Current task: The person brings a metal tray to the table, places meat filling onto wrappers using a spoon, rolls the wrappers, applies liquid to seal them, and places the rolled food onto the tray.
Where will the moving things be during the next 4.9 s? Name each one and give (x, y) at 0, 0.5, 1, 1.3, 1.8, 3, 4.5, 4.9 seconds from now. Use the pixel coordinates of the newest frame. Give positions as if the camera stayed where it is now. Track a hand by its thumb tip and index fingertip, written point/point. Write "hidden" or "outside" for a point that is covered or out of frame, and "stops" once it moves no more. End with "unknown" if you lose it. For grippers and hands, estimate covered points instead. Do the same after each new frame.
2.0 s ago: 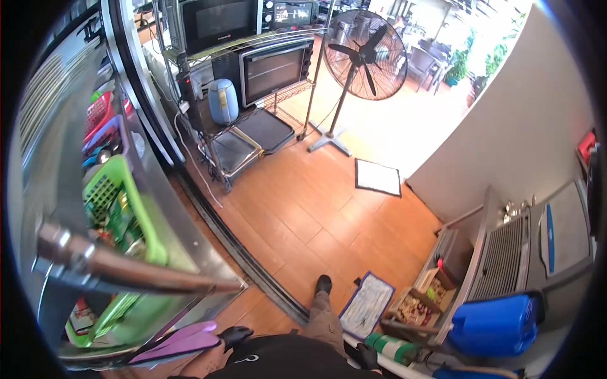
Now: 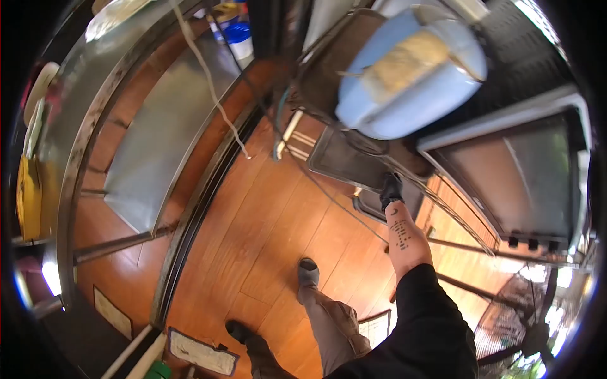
rectangular metal tray: (353, 159) (409, 266) outside outside hidden hidden (66, 87) (66, 87)
left hand: (243, 365)/(246, 361) (213, 363)/(216, 356) outside outside outside (20, 199)/(21, 201) (40, 133)/(45, 133) (27, 140)/(30, 140)
right hand: (385, 173)/(384, 172) (408, 294)/(407, 293) outside outside unknown

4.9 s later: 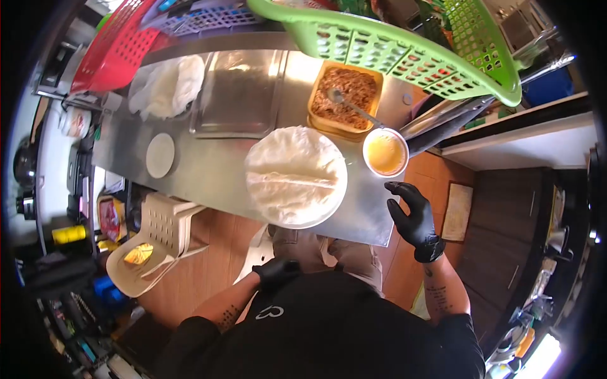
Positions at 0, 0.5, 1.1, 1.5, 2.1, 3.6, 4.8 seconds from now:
long rolled spring roll: (292, 181) (292, 181) (301, 178) (292, 180) (293, 179) (225, 122) (225, 122)
left hand: (299, 271)/(298, 271) (262, 255)/(265, 253) (276, 184)/(280, 172) (267, 185)/(271, 159) (276, 186)/(278, 172) (202, 122)/(207, 106) (183, 122)/(178, 104)
right hand: (390, 202)/(389, 185) (371, 180)/(366, 160) (320, 188)/(318, 178) (324, 191)/(325, 167) (312, 189)/(309, 172) (241, 113)/(245, 106) (234, 131)/(240, 117)

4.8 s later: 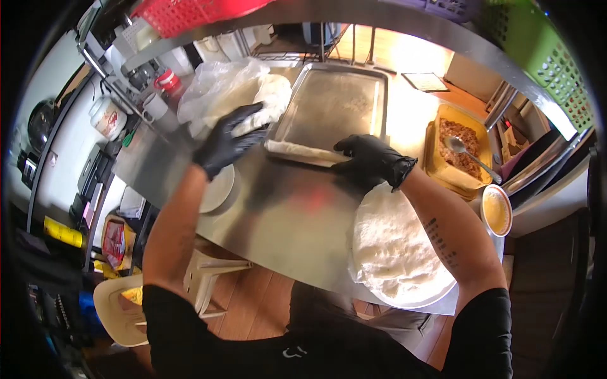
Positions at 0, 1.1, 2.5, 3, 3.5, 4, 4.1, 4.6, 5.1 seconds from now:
rectangular metal tray: (332, 114) (346, 114) stops
thin round white wrapper: (403, 244) (403, 236) (407, 232) (406, 234) (404, 236) (407, 211) (418, 177) (407, 223) (406, 234)
left hand: (267, 137)/(265, 110) (393, 269)/(396, 260) (379, 276)/(397, 262) (374, 284)/(388, 270) (380, 283)/(392, 275) (397, 214)/(405, 192) (408, 168)/(416, 150) (375, 256)/(397, 245) (377, 278)/(395, 257)
right hand: (337, 170)/(341, 154) (462, 278)/(467, 257) (431, 288)/(433, 263) (446, 295)/(445, 269) (416, 303)/(422, 263) (457, 213)/(454, 202) (469, 175)/(463, 164) (440, 267)/(432, 243) (442, 288)/(441, 259)

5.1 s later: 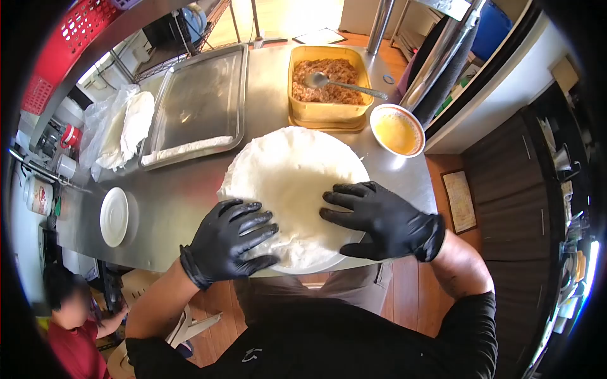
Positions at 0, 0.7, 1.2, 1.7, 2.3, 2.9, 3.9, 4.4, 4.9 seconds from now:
metal spoon: (342, 85) (339, 50) (338, 53) (340, 76) (323, 85) (342, 96) (350, 79) (308, 188) (317, 189)
left hand: (267, 252)/(273, 225) (294, 114)/(296, 100) (299, 112)/(295, 101) (304, 114)/(298, 103) (304, 113)/(298, 103) (304, 113)/(298, 105) (270, 74)/(268, 46) (271, 204)/(269, 159) (286, 223)/(284, 185)
right hand: (350, 240)/(331, 208) (354, 56)/(345, 54) (351, 67)/(348, 66) (360, 83)/(350, 81) (347, 92)/(332, 87) (363, 97)/(352, 99) (364, 76)/(355, 80) (341, 191)/(320, 184) (360, 201)/(337, 179)

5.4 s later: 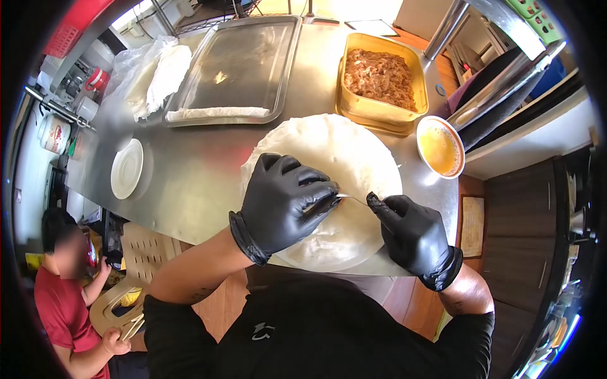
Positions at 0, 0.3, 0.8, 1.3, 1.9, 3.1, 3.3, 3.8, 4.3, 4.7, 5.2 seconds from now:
metal spoon: (351, 197) (361, 192) (414, 97) (413, 70) (407, 63) (354, 89) (359, 102) (384, 83) (350, 188) (359, 190) (384, 76)
yellow tub of meat filling: (382, 81) (382, 81) (382, 81) (380, 78) (377, 79) (370, 81) stops
left hand: (332, 203)/(333, 189) (327, 207)/(321, 193) (326, 222)/(316, 187) (375, 112)/(369, 88) (372, 110)/(358, 94) (348, 109)/(348, 62) (345, 108)/(345, 60) (337, 87)/(326, 31) (325, 219)/(331, 157) (340, 199)/(348, 174) (326, 218)/(337, 164)
right hand: (389, 225)/(371, 195) (407, 221)/(387, 196) (452, 136)/(439, 116) (427, 89)/(429, 90) (423, 80)/(422, 79) (379, 102)/(365, 96) (382, 106)/(369, 102) (408, 94)/(392, 91) (390, 219)/(374, 191) (396, 223)/(384, 194) (407, 90)/(402, 84)

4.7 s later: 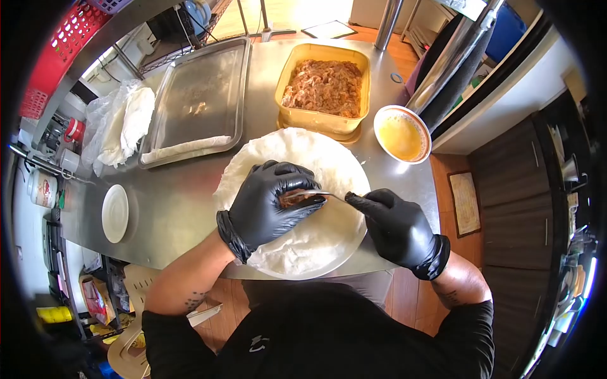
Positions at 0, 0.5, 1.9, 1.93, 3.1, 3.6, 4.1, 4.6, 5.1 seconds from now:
metal spoon: (328, 194) (336, 77) (348, 83) stops
left hand: (312, 207)/(314, 182) (303, 228)/(302, 174) (286, 227)/(287, 196) (288, 227)/(287, 198) (313, 222)/(313, 198) (327, 215)/(322, 200) (335, 210)/(335, 195) (242, 184)/(244, 140) (263, 238)/(259, 193)
right hand: (372, 219)/(351, 194) (360, 85)/(355, 80) (312, 222)/(301, 188) (310, 225)/(297, 191) (335, 215)/(322, 193) (341, 211)/(333, 198) (355, 205)/(347, 186) (461, 173)/(456, 150) (309, 224)/(293, 189)

